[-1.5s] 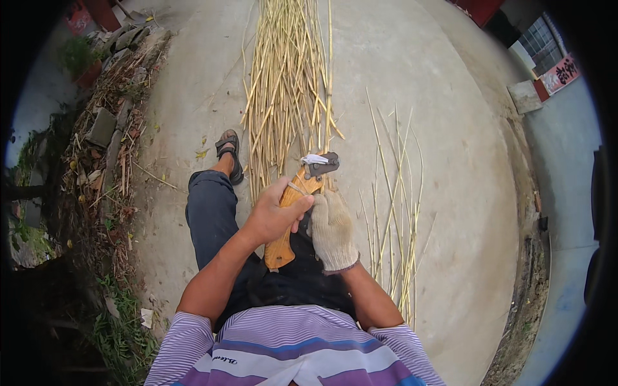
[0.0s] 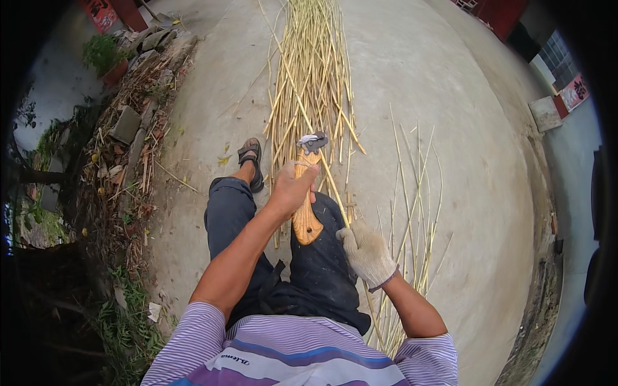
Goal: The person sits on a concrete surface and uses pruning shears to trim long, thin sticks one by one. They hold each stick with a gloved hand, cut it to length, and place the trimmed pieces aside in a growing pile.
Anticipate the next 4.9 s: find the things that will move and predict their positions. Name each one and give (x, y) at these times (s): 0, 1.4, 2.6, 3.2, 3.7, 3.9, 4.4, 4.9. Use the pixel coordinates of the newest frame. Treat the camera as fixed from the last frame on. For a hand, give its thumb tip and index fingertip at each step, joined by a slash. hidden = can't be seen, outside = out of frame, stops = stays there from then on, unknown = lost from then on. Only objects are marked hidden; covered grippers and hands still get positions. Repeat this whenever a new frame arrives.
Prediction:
wooden-handled cutting tool: (307, 185) (281, 174) (252, 138) (299, 170) (319, 173) (313, 168) (206, 106) (274, 158)
long thin stick: (307, 125) (296, 163) (290, 176) (313, 157) (333, 153) (328, 145) (383, 223) (408, 256)
left hand: (315, 167)/(311, 173) (285, 155)/(283, 161) (259, 118)/(258, 125) (306, 153)/(303, 161) (330, 153)/(325, 161) (323, 148)/(318, 154) (214, 90)/(213, 96) (283, 141)/(279, 150)
right hand: (346, 230)/(345, 231) (347, 264)/(342, 268) (365, 334)/(362, 329) (350, 249)/(345, 251) (358, 252)/(353, 249) (354, 242)/(353, 241) (390, 313)/(393, 312) (405, 291)/(404, 293)

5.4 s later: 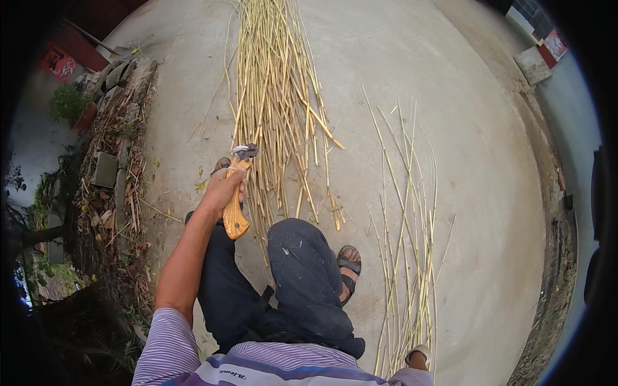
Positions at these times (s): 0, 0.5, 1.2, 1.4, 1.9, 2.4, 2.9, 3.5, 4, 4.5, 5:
wooden-handled cutting tool: (236, 189) (226, 194) (217, 190) (218, 193) (218, 198) (229, 203) (265, 307) (255, 303) (253, 316) (252, 303) (247, 312)
long thin stick: hidden hidden (252, 110) (252, 110) (266, 70) (185, 86) (296, 67) (293, 79) (324, 125) (316, 135) (396, 142)
left hand: (245, 168)/(243, 178) (232, 175)/(231, 184) (216, 190)/(220, 197) (219, 194)/(222, 201) (224, 193)/(223, 198) (235, 188)/(233, 193) (271, 319)/(265, 302) (265, 316)/(251, 296) (259, 330)/(250, 310) (257, 319)/(247, 301) (249, 315)/(238, 298)
right hand: (411, 346)/(415, 346) (340, 211)/(343, 211) (303, 183)/(317, 187) (298, 183)/(310, 186) (344, 178)/(344, 183) (357, 200)/(350, 213) (287, 120)/(267, 133) (263, 141)/(246, 144) (292, 181)/(262, 181) (293, 162)/(261, 180) outside

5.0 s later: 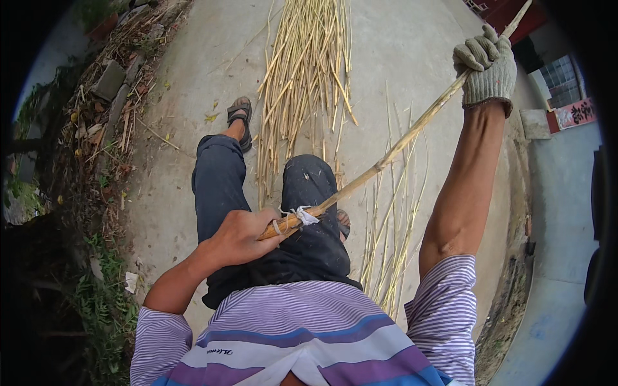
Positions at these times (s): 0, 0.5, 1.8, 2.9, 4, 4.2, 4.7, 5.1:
wooden-handled cutting tool: (282, 227) (325, 83) (336, 176) (306, 159) (259, 93) (301, 118) (317, 130) (336, 127)
long thin stick: (425, 118) (395, 19) (364, 76) (323, 107) (297, 125) (329, 124) (342, 126) (365, 134)
left hand: (282, 231)/(274, 211) (352, 100)/(328, 89) (350, 169)/(339, 169) (319, 147)/(312, 151) (272, 78)/(268, 88) (315, 103)/(309, 110) (334, 119)/(330, 127) (352, 110)/(345, 117)
right hand: (483, 29)/(462, 21) (417, 76)/(398, 66) (368, 193)/(356, 204) (345, 190)/(338, 196) (363, 310)/(362, 306) (370, 307)/(364, 303) (363, 257)/(354, 256) (378, 272)/(369, 268)

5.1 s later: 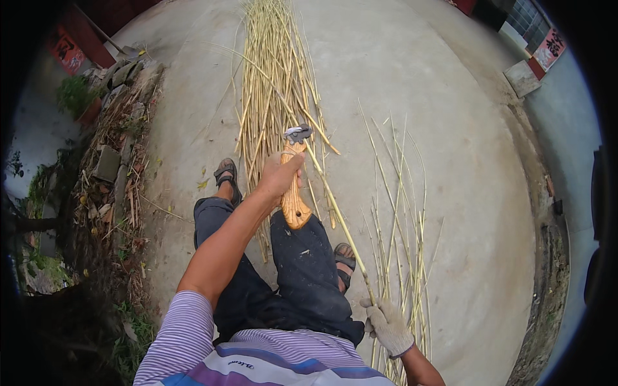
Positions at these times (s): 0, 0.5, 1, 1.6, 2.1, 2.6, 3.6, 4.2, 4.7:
wooden-handled cutting tool: (294, 176) (278, 159) (178, 120) (212, 163) (240, 184) (254, 193) (241, 163) (245, 174) (245, 189)
long thin stick: (321, 176) (307, 173) (296, 206) (402, 261) (389, 268) (397, 227) hidden hidden hidden
long stick with a bent end: (311, 122) (311, 122) (311, 122) (311, 122) (311, 122) (311, 122) (290, 106) (291, 117) (310, 147)
left hand: (304, 154)/(300, 163) (282, 140)/(279, 147) (176, 107)/(175, 108) (220, 147)/(221, 152) (247, 166)/(244, 176) (265, 179)/(260, 185) (245, 159)/(247, 167) (251, 169)/(251, 175) (254, 178)/(251, 184)
right hand: (371, 307)/(364, 304) (353, 265)/(346, 267) (390, 347)/(387, 342) (407, 275)/(410, 278) (392, 313)/(392, 315) (372, 282)/(375, 283) (319, 150)/(324, 148) (313, 166)/(318, 170) (352, 238)/(355, 238)

